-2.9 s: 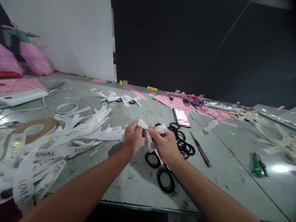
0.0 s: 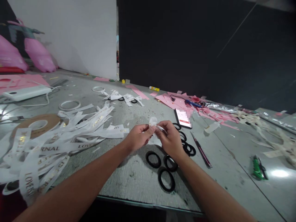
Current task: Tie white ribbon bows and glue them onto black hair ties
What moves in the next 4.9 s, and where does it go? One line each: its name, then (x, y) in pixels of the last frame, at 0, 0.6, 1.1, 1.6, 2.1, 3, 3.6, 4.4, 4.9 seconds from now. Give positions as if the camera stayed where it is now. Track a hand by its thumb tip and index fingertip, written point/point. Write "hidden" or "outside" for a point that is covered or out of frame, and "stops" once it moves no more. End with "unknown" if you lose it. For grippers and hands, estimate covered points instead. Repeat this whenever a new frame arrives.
white ribbon bow: (153, 128) (146, 127) (150, 128) (156, 130) (154, 131) (154, 124) (153, 126) (147, 129) (150, 128)
left hand: (157, 126)/(152, 135) (148, 118)/(147, 125) (152, 124)/(149, 132) (157, 135)/(155, 136) (155, 135)/(154, 137) (152, 127)/(153, 124) (152, 127)/(149, 128) (151, 121)/(148, 129) (153, 121)/(150, 127)
right hand: (155, 128)/(157, 128) (152, 132)/(153, 136) (157, 129)/(153, 130) (159, 127)/(159, 125) (162, 126)/(161, 127) (160, 125)/(157, 127) (153, 129)/(151, 125) (149, 136)/(147, 128) (153, 131)/(151, 130)

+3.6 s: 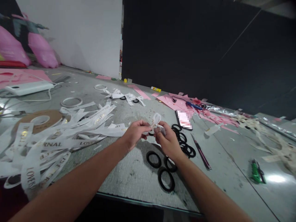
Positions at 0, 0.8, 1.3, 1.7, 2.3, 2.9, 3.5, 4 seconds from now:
white ribbon bow: (154, 126) (149, 128) (152, 128) (156, 124) (155, 125) (156, 126) (157, 127) (160, 124)
left hand: (154, 127)/(151, 128) (153, 121)/(150, 129) (155, 121)/(152, 127) (157, 127)/(157, 128) (155, 128)/(154, 124) (152, 123)/(150, 118) (145, 120)/(146, 114) (150, 126)/(147, 108)
right hand: (155, 129)/(153, 125) (150, 136)/(149, 128) (155, 131)/(152, 130) (158, 127)/(157, 127) (155, 127)/(152, 129) (158, 125)/(155, 126) (159, 127)/(157, 129) (161, 124)/(159, 126)

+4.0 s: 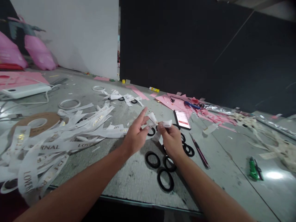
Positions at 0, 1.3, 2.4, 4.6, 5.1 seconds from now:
white ribbon bow: (158, 124) (155, 125) (153, 126) (134, 125) (134, 125)
small glue bottle with yellow label: (211, 128) (211, 128) (211, 128) (187, 125) (185, 128)
black hair tie: (151, 131) (151, 131) (151, 131) (151, 131) (156, 142)
left hand: (148, 127)/(145, 108) (155, 128)/(156, 131) (152, 132)/(149, 142) (149, 155)/(155, 146) (153, 145)/(152, 147)
right hand: (159, 124)/(157, 126) (157, 126)/(157, 124) (156, 126)/(158, 134) (183, 126)/(186, 124) (180, 129)/(182, 127)

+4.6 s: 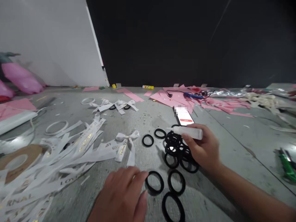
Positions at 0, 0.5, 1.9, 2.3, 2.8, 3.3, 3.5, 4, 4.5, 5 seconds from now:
small glue bottle with yellow label: (187, 133) (186, 136) (175, 145) (181, 141) (182, 141) (184, 138) (186, 138) (186, 136) (189, 141) (186, 136)
black hair tie: (148, 141) (156, 155) (157, 159) stops
left hand: (146, 182)/(152, 168) (152, 161)/(151, 164) (158, 168)/(157, 171) stops
right hand: (183, 133)/(187, 129) (180, 138)/(183, 134) (172, 146)/(175, 144) (176, 140)/(180, 139) (176, 145)/(182, 140) (177, 143)/(180, 135) (179, 142)/(181, 136) (181, 140)/(184, 133) (187, 136)/(190, 137) (182, 139)/(184, 132)

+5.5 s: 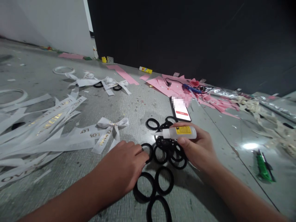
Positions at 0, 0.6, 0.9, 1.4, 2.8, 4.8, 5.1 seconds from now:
white ribbon bow: (113, 126) (113, 126) (113, 126) (113, 126) (113, 126) (112, 118) (121, 124)
small glue bottle with yellow label: (179, 133) (170, 141) (169, 142) (167, 142) (169, 142) hidden (205, 119)
black hair tie: (146, 153) (146, 153) (146, 154) (146, 154) (146, 153) (141, 150) (141, 150)
left hand: (144, 163)/(144, 167) (145, 163)/(143, 168) (143, 164)/(143, 168) (143, 164)/(143, 167) (143, 164)/(143, 168) (112, 122)/(111, 124) (120, 127)/(127, 129)
right hand: (175, 138)/(174, 128) (166, 144)/(167, 137) stops

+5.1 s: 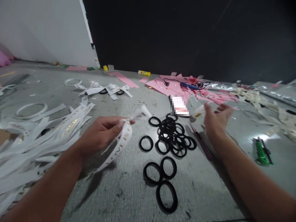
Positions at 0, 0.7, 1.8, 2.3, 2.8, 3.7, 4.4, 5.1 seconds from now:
white ribbon bow: (128, 122) (146, 136) (144, 138) (144, 138) (144, 136) (142, 133) (137, 101) (134, 92)
black hair tie: (146, 144) (146, 144) (147, 145) (147, 145) hidden hidden (138, 105) (135, 95)
left hand: (128, 124)/(133, 126) (144, 141)/(145, 133) (139, 136)/(141, 137) (127, 126)/(130, 124) (126, 126)/(130, 125) (126, 127)/(132, 125) (132, 135)/(138, 134) (139, 139)/(144, 136)
right hand: (205, 104)/(217, 105) (151, 135)/(148, 135) (151, 139)/(144, 139) (147, 137)/(145, 137) (147, 135)/(145, 138) (145, 133)/(143, 134) (138, 100)/(138, 99) (134, 92)/(134, 92)

